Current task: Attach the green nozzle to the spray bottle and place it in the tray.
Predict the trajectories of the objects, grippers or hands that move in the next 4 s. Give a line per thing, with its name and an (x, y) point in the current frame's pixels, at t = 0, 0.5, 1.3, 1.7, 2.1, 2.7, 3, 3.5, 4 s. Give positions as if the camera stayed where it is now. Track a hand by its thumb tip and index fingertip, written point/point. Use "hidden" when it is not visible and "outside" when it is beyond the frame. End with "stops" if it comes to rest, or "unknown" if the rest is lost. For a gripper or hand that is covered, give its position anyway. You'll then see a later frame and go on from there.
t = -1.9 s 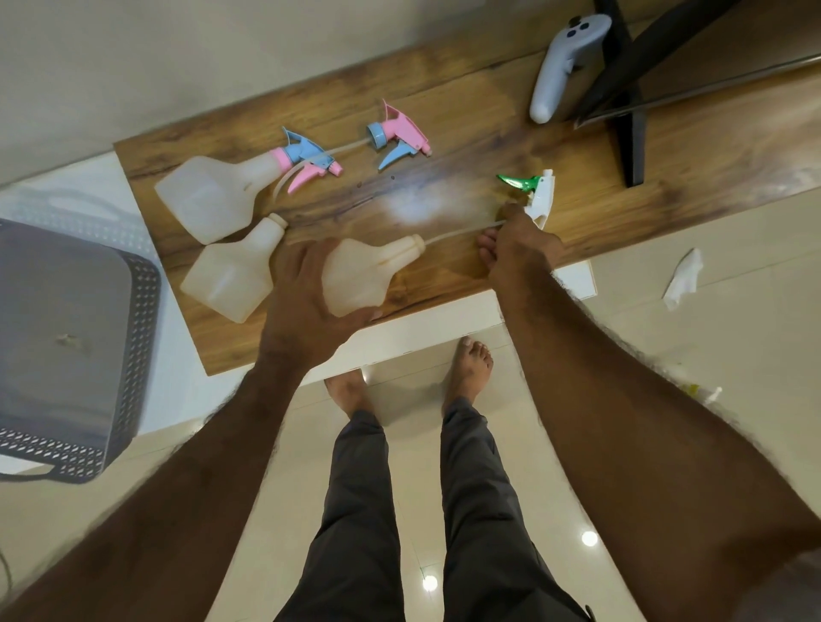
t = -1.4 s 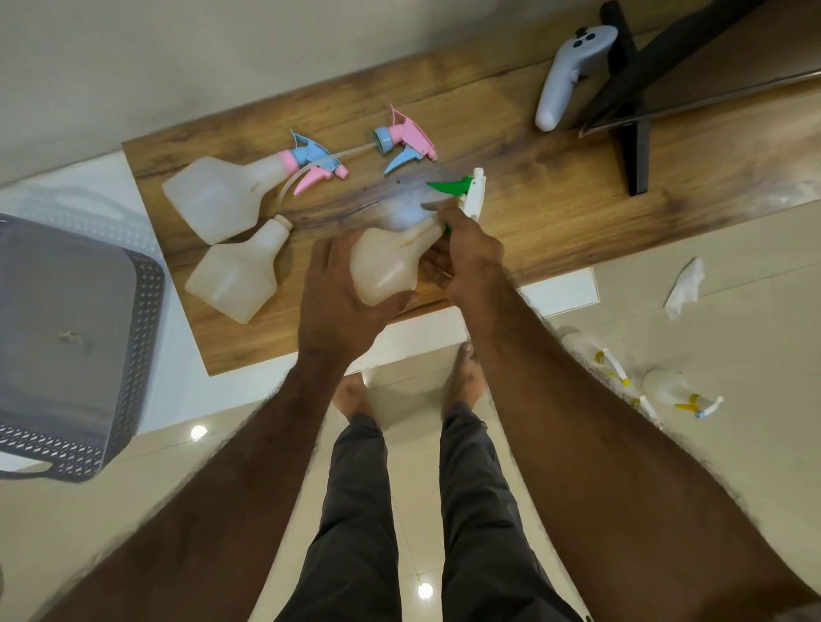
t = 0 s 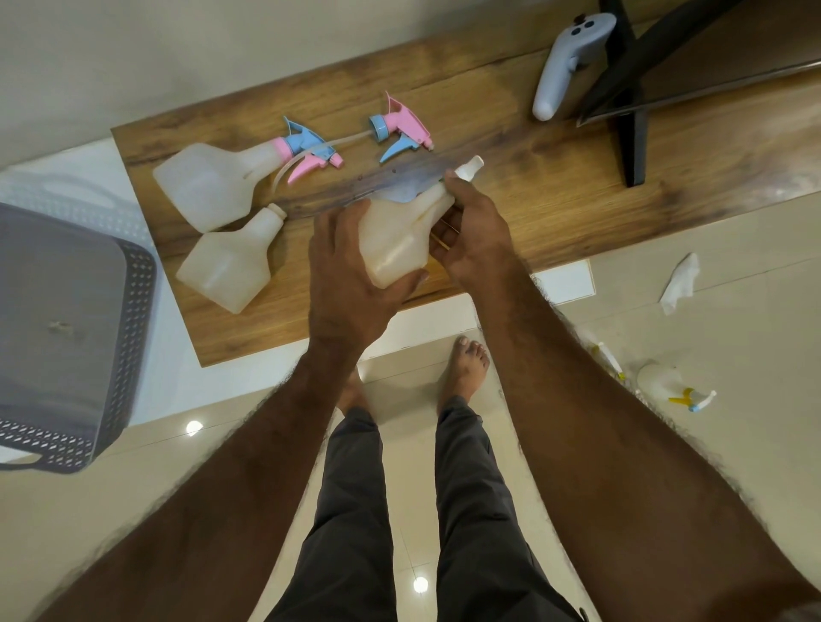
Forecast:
translucent spray bottle body: (396, 237) (398, 240) (410, 250) (416, 248) (414, 258) (410, 273) (318, 258) (12, 295) outside
green and white spray nozzle: (467, 171) (484, 175) (483, 170) (490, 172) (492, 184) (473, 181) (339, 131) outside outside
left hand: (427, 269)/(362, 211) (355, 222)/(374, 234) (376, 234)/(407, 251) (398, 247)/(399, 250) (412, 261)/(389, 246) (431, 305)/(387, 253) (359, 282)/(285, 232) (42, 335)/outside outside
right hand: (439, 184)/(441, 198) (432, 183)/(446, 196) (440, 182)/(450, 196) (445, 184)/(459, 201) (446, 194)/(458, 211) (420, 188)/(442, 207) (293, 168)/(321, 187) outside outside

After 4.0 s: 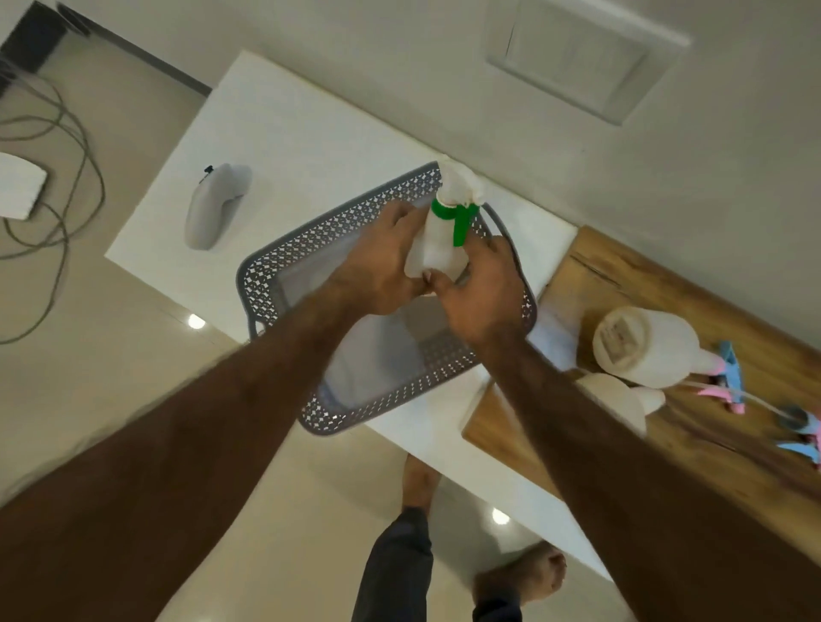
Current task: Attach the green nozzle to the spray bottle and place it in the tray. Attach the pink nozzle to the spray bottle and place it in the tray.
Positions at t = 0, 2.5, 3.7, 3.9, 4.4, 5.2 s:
translucent spray bottle body: (437, 251) (416, 212) stops
translucent spray bottle body: (616, 400) (625, 473) (643, 494) (666, 506) (701, 493) (717, 507)
pink spray nozzle with blue trigger: (807, 431) outside outside outside (809, 464) (819, 467)
left hand: (440, 280)/(430, 224) (650, 543)/(616, 455) (672, 574)/(647, 485) (707, 595)/(663, 492) (740, 579)/(697, 485) (774, 598)/(714, 497)
right hand: (429, 270)/(455, 229) outside/(810, 439) outside outside (804, 467)/(771, 471) (808, 467)/(771, 468)

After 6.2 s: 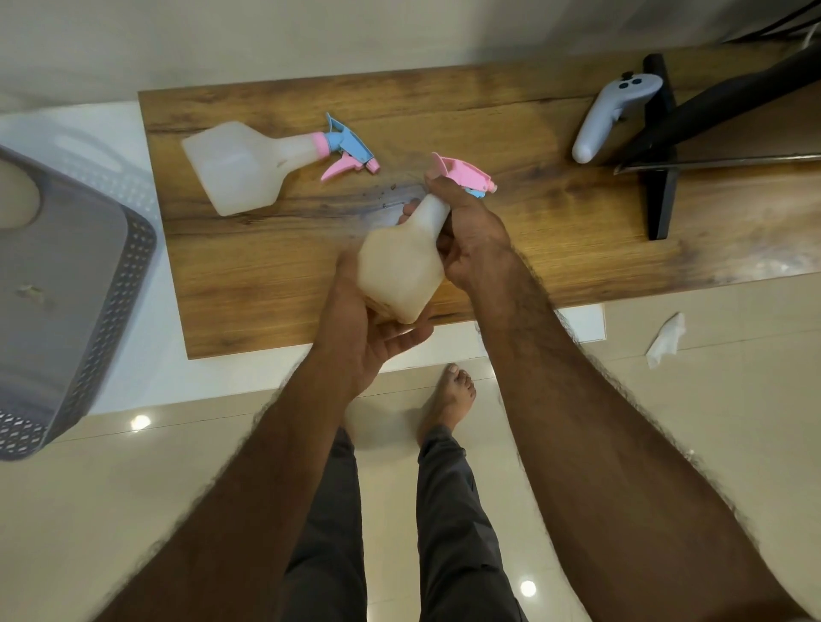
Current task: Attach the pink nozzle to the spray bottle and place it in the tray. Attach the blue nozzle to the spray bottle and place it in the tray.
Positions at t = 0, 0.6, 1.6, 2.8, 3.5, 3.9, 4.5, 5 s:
translucent spray bottle body: (402, 268) (389, 263) (388, 262) (38, 240) (54, 228) stops
pink spray nozzle with blue trigger: (466, 177) (466, 179) (453, 172) outside outside stops
spray bottle with blue nozzle and pink trigger: (245, 165) (245, 165) (245, 165) (245, 165) (245, 165) (245, 165) (257, 196) (33, 306)
left hand: (353, 251)/(390, 270) (360, 249)/(352, 255) (379, 259)/(356, 241) (39, 249)/outside (47, 263)/(3, 249) (204, 195)/(164, 160) (267, 252)/(238, 159) (103, 328)/(24, 262)
right hand: (413, 178)/(424, 202) (417, 187)/(424, 204) (403, 181)/(418, 197) outside (62, 232)/(68, 206) (283, 196)/(275, 221) (250, 224)/(275, 194) (31, 337)/(77, 269)

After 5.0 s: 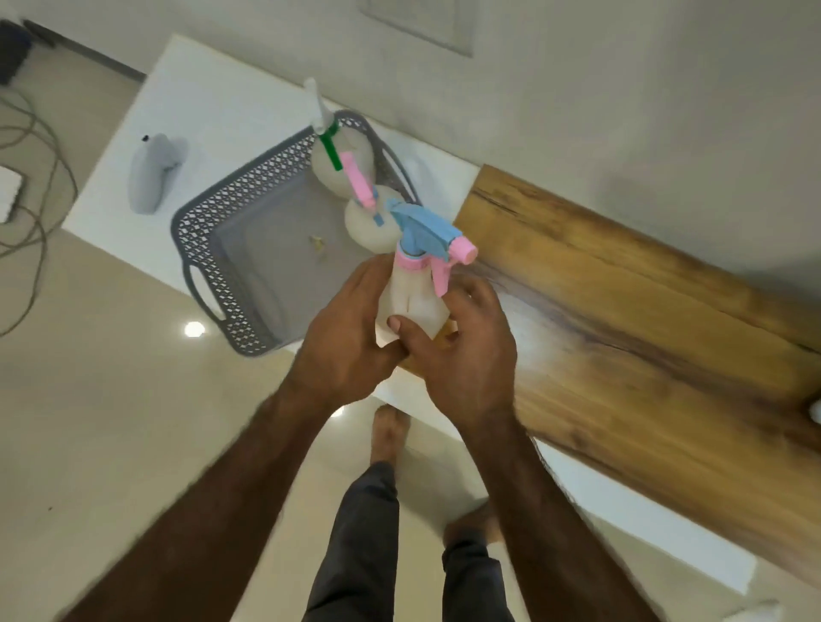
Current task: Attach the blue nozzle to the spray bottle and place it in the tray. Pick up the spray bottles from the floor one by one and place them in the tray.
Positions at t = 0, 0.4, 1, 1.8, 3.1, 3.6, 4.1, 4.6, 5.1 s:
spray bottle with blue nozzle and pink trigger: (413, 298) (299, 254) (291, 186) stops
left hand: (422, 331)/(411, 260) (307, 281)/(279, 222) (289, 198)/(277, 167) (417, 347)/(413, 333) outside outside outside outside outside
right hand: (393, 314)/(428, 280) (301, 272)/(311, 229) (295, 214)/(304, 172) (433, 350)/(434, 337) outside outside outside outside outside

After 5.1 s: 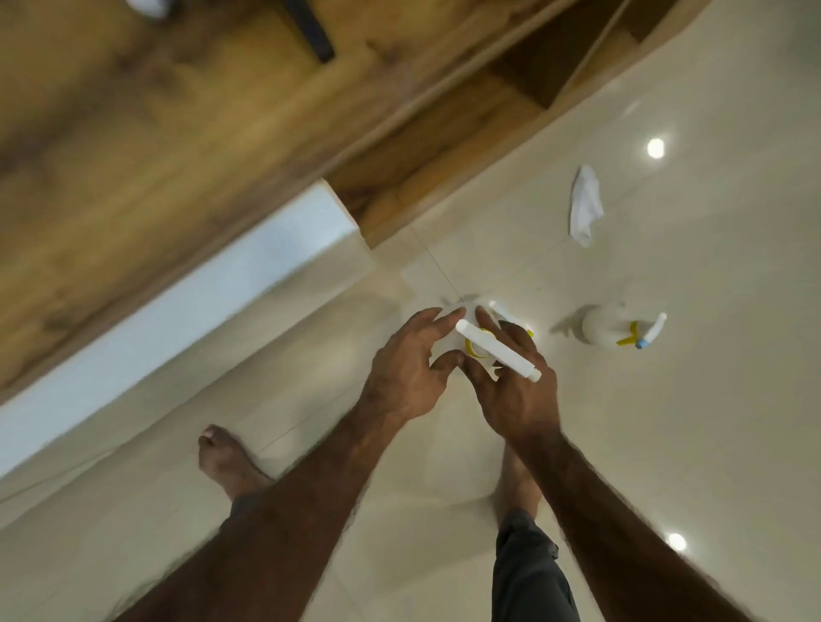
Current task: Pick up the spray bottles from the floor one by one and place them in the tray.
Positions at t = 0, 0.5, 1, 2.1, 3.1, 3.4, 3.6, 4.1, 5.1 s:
spray bottle with white nozzle and yellow collar: (475, 339) (285, 257) outside outside outside stops
left hand: (461, 351)/(459, 304) (226, 281)/(225, 206) outside outside outside outside outside (345, 299)/(344, 281) (476, 333)/(476, 301)
right hand: (462, 352)/(483, 310) (248, 305)/(283, 229) outside outside outside outside outside (415, 318)/(430, 300) (494, 346)/(517, 304)

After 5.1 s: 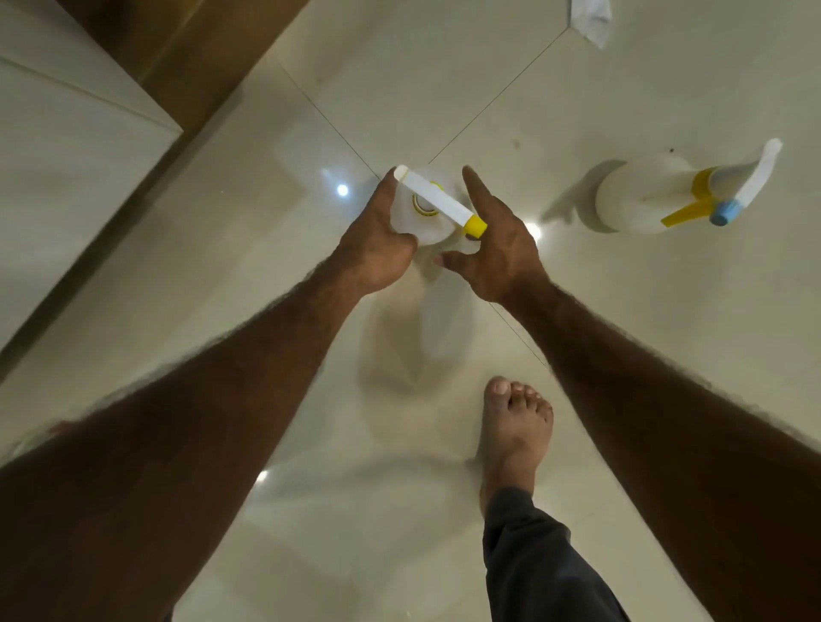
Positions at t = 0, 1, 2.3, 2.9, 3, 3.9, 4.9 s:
spray bottle with yellow-tipped white nozzle: (428, 208) (269, 106) hidden hidden hidden hidden hidden
left hand: (403, 242)/(400, 183) (160, 132)/outside unknown
right hand: (439, 260)/(474, 178) (124, 139)/outside unknown

